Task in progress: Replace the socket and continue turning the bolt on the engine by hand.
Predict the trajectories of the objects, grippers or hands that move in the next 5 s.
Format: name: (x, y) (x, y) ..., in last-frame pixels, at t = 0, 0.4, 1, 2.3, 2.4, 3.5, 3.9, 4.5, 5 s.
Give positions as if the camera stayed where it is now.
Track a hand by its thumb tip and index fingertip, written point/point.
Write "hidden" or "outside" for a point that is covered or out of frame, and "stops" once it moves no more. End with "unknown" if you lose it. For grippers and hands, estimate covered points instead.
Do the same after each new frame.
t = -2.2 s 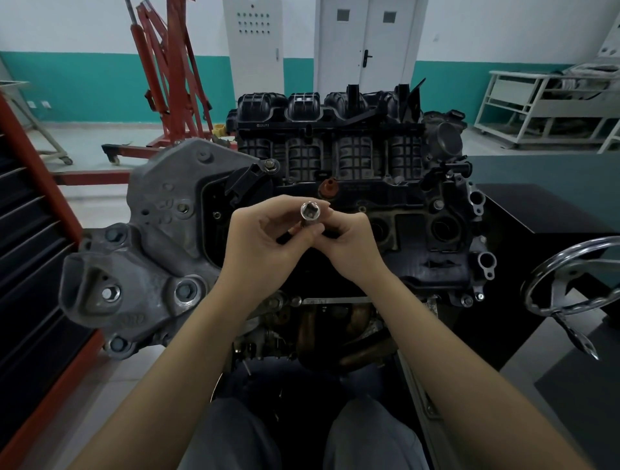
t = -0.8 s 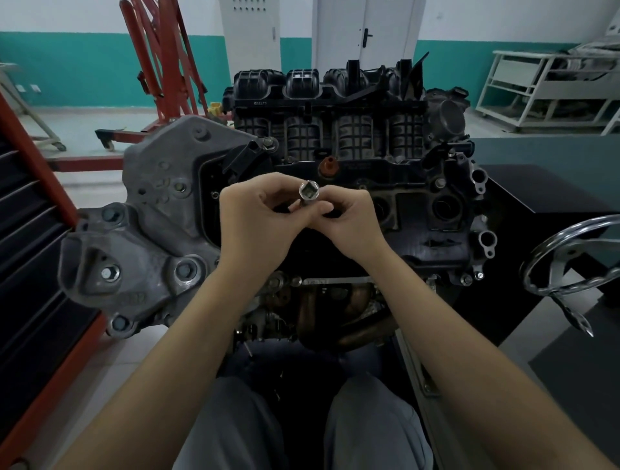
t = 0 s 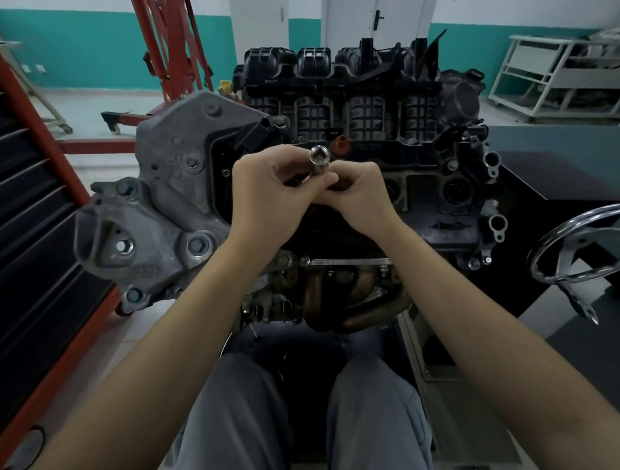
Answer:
chrome socket with extension bar: (319, 159) (307, 162) (332, 163) (337, 167) (332, 165) (332, 159) (331, 161) (337, 160) (326, 159)
left hand: (331, 180)/(326, 158) (328, 178)/(323, 159) (333, 183)/(338, 151) (341, 183)/(344, 156) (343, 185)/(343, 158) (337, 179)/(338, 147) (336, 182)/(341, 154) (343, 179)/(338, 156) (339, 176)/(338, 147)

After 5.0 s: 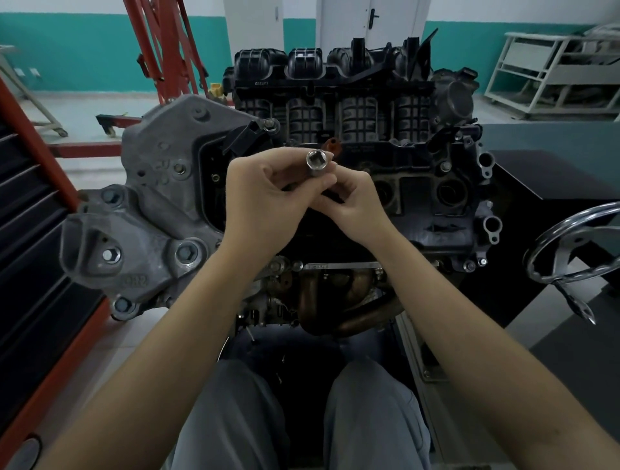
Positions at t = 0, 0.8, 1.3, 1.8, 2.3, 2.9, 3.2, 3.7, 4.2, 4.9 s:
chrome socket with extension bar: (316, 163) (321, 168) (330, 168) (330, 166) (329, 165) (324, 163) (328, 168) (321, 165) (327, 168) (323, 164)
left hand: (329, 181)/(327, 151) (330, 186)/(323, 157) (330, 190)/(327, 155) (339, 188)/(338, 157) (337, 185)/(326, 153) (335, 182)/(331, 155) (335, 187)/(328, 163) (338, 184)/(327, 161) (339, 186)/(330, 166) (333, 185)/(329, 152)
right hand: (303, 194)/(298, 172) (303, 196)/(297, 176) (304, 195)/(299, 174) (304, 195)/(300, 183) (302, 195)/(301, 184) (302, 193)/(297, 174) (302, 196)/(300, 182) (300, 199)/(299, 183) (300, 199)/(298, 179) (304, 197)/(302, 178)

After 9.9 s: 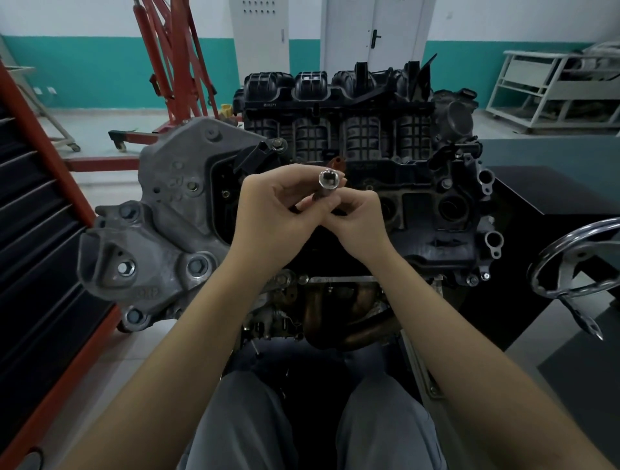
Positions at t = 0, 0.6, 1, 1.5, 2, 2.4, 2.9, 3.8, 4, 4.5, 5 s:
chrome socket with extension bar: (327, 182) (329, 180) (326, 187) (328, 186) (325, 190) (331, 188) (325, 190) (337, 183) (331, 188) (334, 186) (340, 187)
left hand: (334, 202)/(336, 175) (337, 198)/(335, 169) (341, 198)/(339, 177) (332, 200)/(334, 174) (334, 206)/(339, 181) (337, 207)/(340, 181) (339, 203)/(336, 185) (345, 198)/(341, 176) (337, 202)/(345, 178) (342, 203)/(343, 172) (346, 205)/(340, 178)

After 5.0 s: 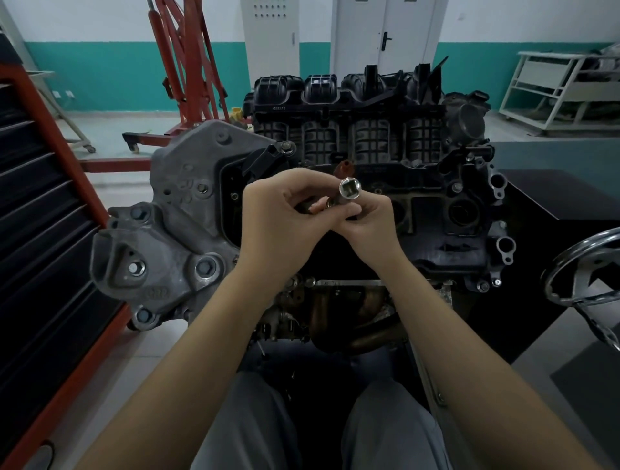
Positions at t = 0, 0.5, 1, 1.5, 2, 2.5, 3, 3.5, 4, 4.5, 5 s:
left hand: (354, 209)/(348, 182) (349, 203)/(348, 178) (346, 207)/(349, 176) (346, 210)/(347, 182) (350, 204)/(348, 180) (351, 207)/(357, 176) (349, 205)/(357, 172) (353, 205)/(353, 184) (350, 207)/(353, 180) (349, 211)/(356, 186) (348, 207)/(348, 179)

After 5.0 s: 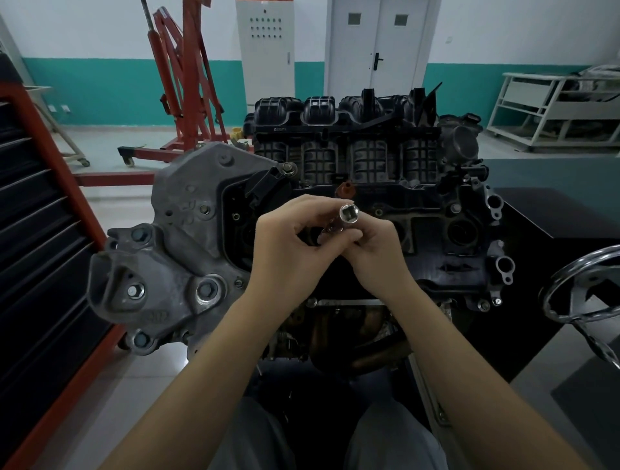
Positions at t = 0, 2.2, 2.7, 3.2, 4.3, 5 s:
right hand: (323, 232)/(317, 217) (310, 236)/(320, 222) (311, 237)/(320, 219) (316, 236)/(315, 215) (326, 234)/(326, 208) (327, 233)/(317, 218)

